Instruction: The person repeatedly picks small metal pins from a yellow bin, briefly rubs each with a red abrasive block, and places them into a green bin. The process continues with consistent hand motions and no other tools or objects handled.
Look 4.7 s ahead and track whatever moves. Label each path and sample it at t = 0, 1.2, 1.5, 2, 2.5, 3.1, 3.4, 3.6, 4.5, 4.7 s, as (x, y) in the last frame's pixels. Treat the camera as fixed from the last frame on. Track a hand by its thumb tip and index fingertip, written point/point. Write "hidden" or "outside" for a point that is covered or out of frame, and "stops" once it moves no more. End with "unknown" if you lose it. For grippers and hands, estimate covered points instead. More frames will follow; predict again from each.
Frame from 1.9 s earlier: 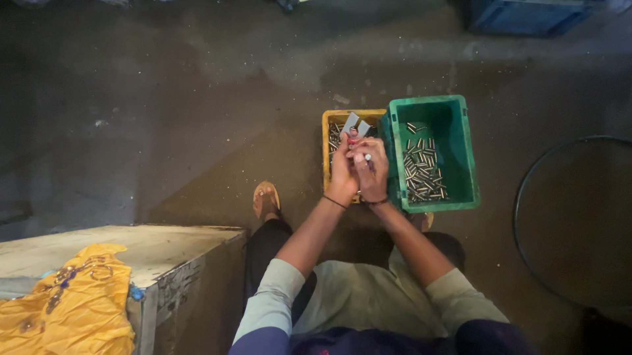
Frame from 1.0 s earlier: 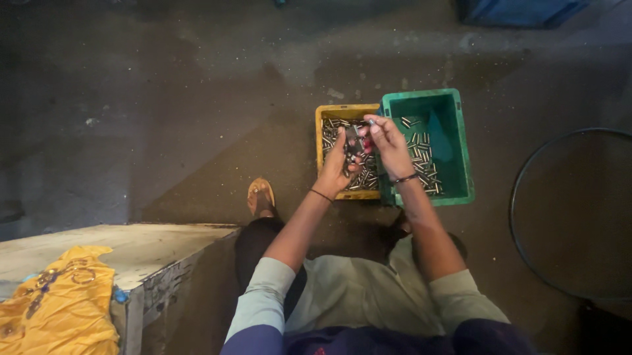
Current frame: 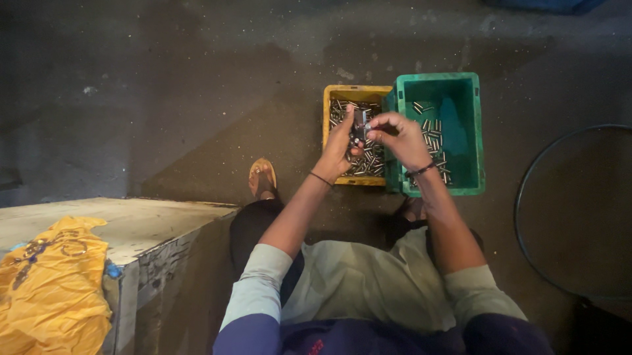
left hand: (347, 107)/(359, 124) (338, 109)/(351, 122) (336, 113)/(350, 123) (350, 108)/(363, 123) (348, 109)/(361, 124) (348, 112)/(359, 129) (348, 110)/(356, 127) (333, 106)/(345, 118) (336, 108)/(348, 123) (338, 108)/(350, 126)
right hand: (370, 135)/(371, 126) (358, 137)/(365, 135) (363, 135)/(370, 133) (394, 111)/(384, 115) (376, 129)/(373, 124) (369, 131)/(368, 131) (368, 128)/(368, 131) (374, 129)/(370, 135) (374, 126)/(367, 117) (372, 130)/(368, 121)

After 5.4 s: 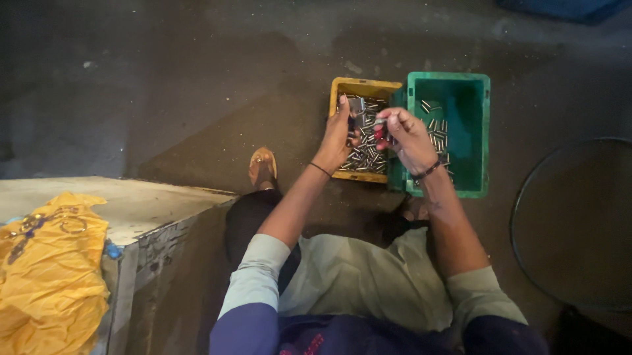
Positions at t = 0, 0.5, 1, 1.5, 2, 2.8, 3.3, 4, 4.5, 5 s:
flat notched metal gauge: (355, 111) (358, 111) (353, 110) (357, 117) (366, 123) (347, 108) (362, 120) (353, 115) (355, 116) (360, 126)
left hand: (343, 97)/(355, 116) (343, 102)/(360, 112) (337, 107)/(353, 115) (345, 104)/(360, 119) (355, 104)/(371, 122) (329, 101)/(344, 106) (349, 102)/(368, 116) (336, 103)/(351, 114) (338, 105)/(353, 119) (349, 104)/(363, 124)
right hand: (391, 119)/(382, 119) (359, 141)/(363, 132) (355, 152)/(360, 140) (375, 130)/(370, 126) (375, 124)/(372, 121) (361, 132)/(364, 127) (378, 121)/(371, 118) (362, 132)/(371, 122) (374, 124)/(371, 121) (372, 129)/(370, 123)

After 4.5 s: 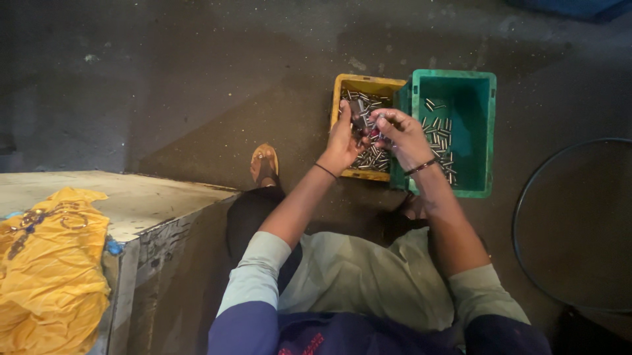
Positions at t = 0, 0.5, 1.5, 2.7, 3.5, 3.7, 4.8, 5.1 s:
left hand: (342, 101)/(356, 116) (353, 101)/(367, 121) (330, 96)/(350, 104) (344, 95)/(376, 104) (352, 98)/(366, 117) stops
right hand: (378, 121)/(375, 118) (376, 126)/(374, 121) (366, 130)/(369, 122) (363, 136)/(366, 125) (379, 122)/(375, 119) (375, 123)/(371, 120) stops

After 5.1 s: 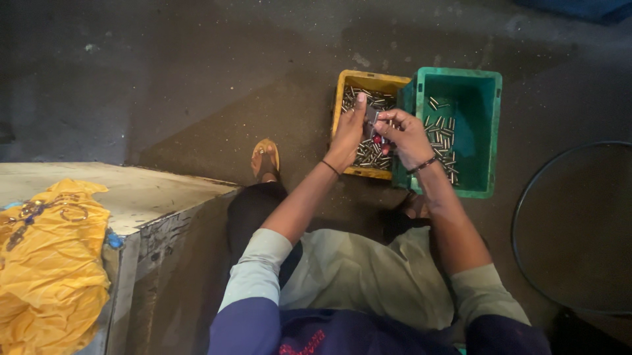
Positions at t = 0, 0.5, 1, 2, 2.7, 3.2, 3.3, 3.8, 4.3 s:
flat notched metal gauge: (370, 120) (368, 100) (376, 100) (373, 116) (376, 115) (370, 114) (364, 113) (346, 101) (357, 102)
left hand: (360, 96)/(371, 119) (349, 94)/(365, 99) (365, 99)/(374, 105) (360, 94)/(373, 114) (365, 109)/(374, 115) (365, 108)/(371, 113) (360, 107)/(367, 109) (343, 101)/(351, 99) (352, 101)/(363, 102)
right hand: (378, 124)/(379, 120) (372, 125)/(371, 120) (370, 125)/(371, 124) (382, 120)/(375, 118) (417, 138)/(434, 112) (402, 178)/(409, 136) (403, 181)/(409, 135) (404, 175)/(410, 144) (407, 169)/(407, 147)

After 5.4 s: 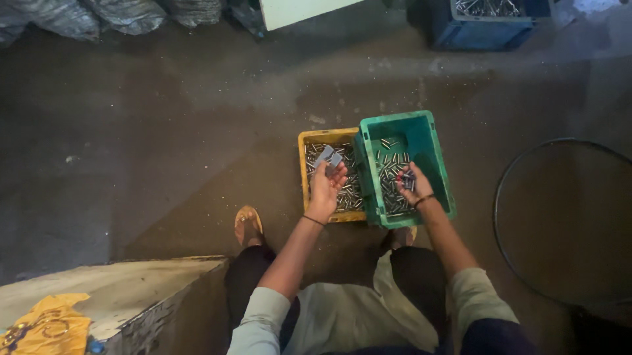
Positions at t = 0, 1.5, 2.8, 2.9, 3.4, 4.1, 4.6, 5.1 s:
flat notched metal gauge: (329, 159) (339, 169) (330, 169) (330, 165) (345, 171) (349, 172) (337, 169) (339, 169)
handful of small metal pins: (408, 179) (363, 168) (355, 176) (357, 174) hidden hidden (360, 170) (360, 172)
left hand: (323, 157)/(333, 158) (323, 152)/(339, 166) (314, 151)/(329, 167) (313, 152)/(329, 167) (326, 154)/(345, 169) (331, 154)/(350, 167) (321, 153)/(334, 168) (324, 152)/(336, 169)
right hand: (409, 151)/(401, 160) (357, 163)/(358, 155) (354, 171)/(348, 169) (357, 162)/(350, 168) (346, 175)/(342, 171) (347, 173)/(348, 172) (360, 163)/(352, 161) (348, 170)/(346, 168)

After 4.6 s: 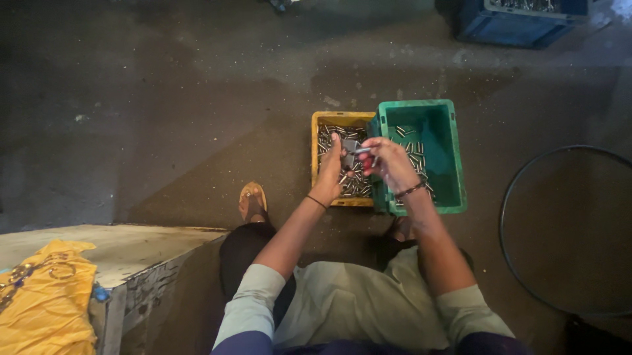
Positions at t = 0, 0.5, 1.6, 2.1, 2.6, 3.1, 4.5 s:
flat notched metal gauge: (349, 153) (350, 152) (341, 143) (347, 148) (339, 146) (348, 151) (333, 155)
handful of small metal pins: (372, 156) (372, 157) (360, 162) (366, 156) (369, 150) (368, 154) (355, 165)
left hand: (333, 134)/(346, 151) (337, 134)/(348, 153) (324, 130)/(346, 143) (330, 132)/(355, 144) (325, 133)/(338, 148) (336, 136)/(343, 155) (313, 136)/(333, 147)
right hand: (373, 149)/(365, 146) (360, 154)/(358, 153) (356, 150)/(353, 152) (355, 156)/(361, 146) (370, 140)/(364, 135) (360, 150)/(358, 145) (346, 164)/(345, 162)

